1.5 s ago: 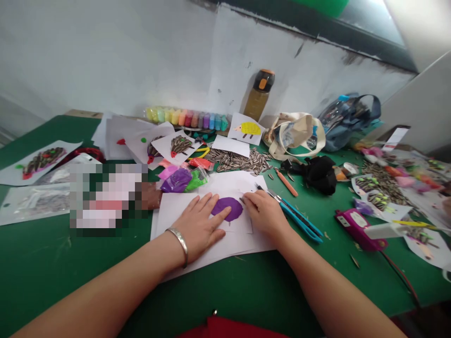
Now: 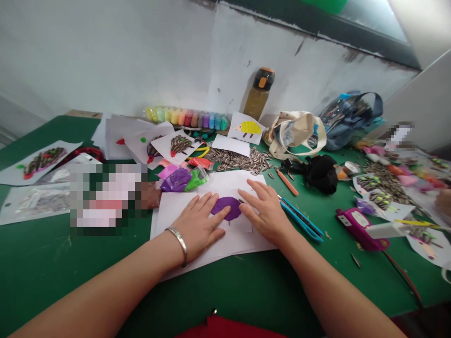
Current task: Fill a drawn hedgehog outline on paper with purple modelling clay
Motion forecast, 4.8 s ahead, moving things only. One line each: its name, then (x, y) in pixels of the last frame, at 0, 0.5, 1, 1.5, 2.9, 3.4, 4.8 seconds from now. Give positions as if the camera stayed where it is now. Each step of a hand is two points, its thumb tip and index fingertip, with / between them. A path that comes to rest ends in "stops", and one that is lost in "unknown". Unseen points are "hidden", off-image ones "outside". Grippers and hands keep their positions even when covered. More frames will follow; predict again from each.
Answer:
right hand: (241, 207)/(237, 194) (248, 209)/(243, 199) (245, 213)/(240, 206) (248, 215)/(241, 207) (248, 200)/(242, 201) (250, 205)/(246, 207) (250, 202)/(243, 206)

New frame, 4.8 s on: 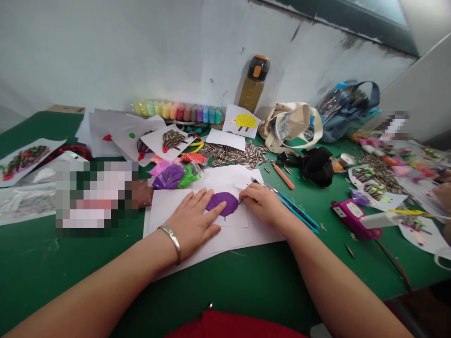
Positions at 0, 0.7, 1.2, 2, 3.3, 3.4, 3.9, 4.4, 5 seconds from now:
sunflower seed: (240, 202) (240, 205) (238, 209) (237, 210) (231, 211) (230, 215) (227, 217) stops
right hand: (246, 197)/(239, 201) (246, 199)/(239, 203) (244, 202)/(238, 207) (243, 206)/(236, 209) (236, 211)/(229, 214) (236, 212)/(228, 215) (233, 216)/(227, 219) (230, 216)/(230, 222) (229, 215)/(230, 222)

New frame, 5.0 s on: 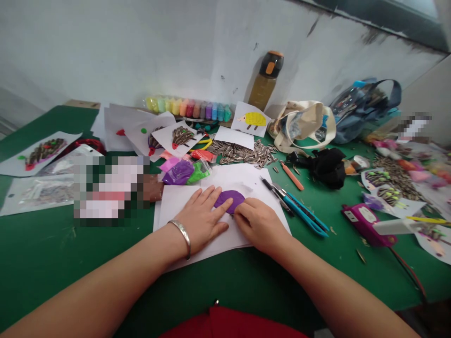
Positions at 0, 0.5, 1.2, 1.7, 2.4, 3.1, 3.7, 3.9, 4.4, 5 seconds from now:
sunflower seed: (233, 216) (234, 216) (236, 213) (234, 216) (231, 214) (236, 208) (241, 203) (235, 211) stops
right hand: (237, 213)/(237, 220) (239, 212)/(240, 218) (241, 211)/(241, 217) (238, 213)/(238, 219) (235, 212)/(236, 219) (233, 212)/(234, 219) (245, 204)/(244, 210) (237, 210)/(238, 217) stops

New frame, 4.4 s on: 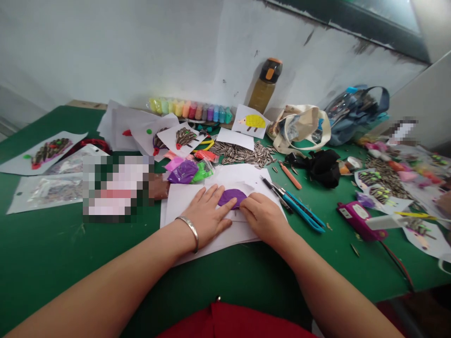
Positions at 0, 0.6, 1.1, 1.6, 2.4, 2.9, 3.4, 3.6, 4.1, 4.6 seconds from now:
sunflower seed: (238, 208) (239, 209) (242, 209) (240, 210) (243, 208) (243, 207) (247, 202) (245, 204) (248, 202) (249, 193)
right hand: (242, 206)/(242, 213) (242, 207)/(241, 213) (246, 208)/(246, 213) (244, 207)/(245, 213) (249, 206)/(243, 210) (248, 204)/(243, 208) (251, 202)/(246, 205) (249, 202)/(244, 206) (253, 200)/(247, 204) (256, 193)/(251, 195)

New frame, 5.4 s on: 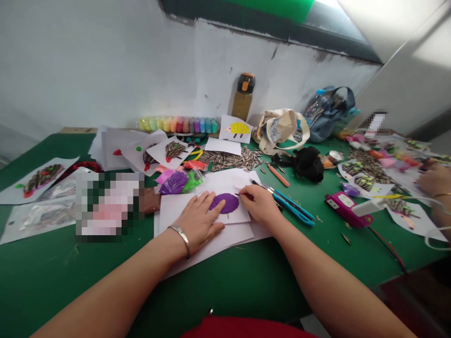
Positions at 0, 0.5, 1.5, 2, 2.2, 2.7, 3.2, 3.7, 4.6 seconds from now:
sunflower seed: (237, 194) (231, 195) (226, 194) (226, 194) (225, 194) (218, 195) (224, 190) (231, 193) (233, 194)
right hand: (243, 196)/(239, 198) (235, 194)/(231, 197) (229, 192)/(227, 198) (230, 191)/(226, 195) (230, 190)/(226, 194) (224, 191)/(222, 196) (230, 187)/(226, 192) (234, 191)/(230, 195) (238, 192)/(232, 197)

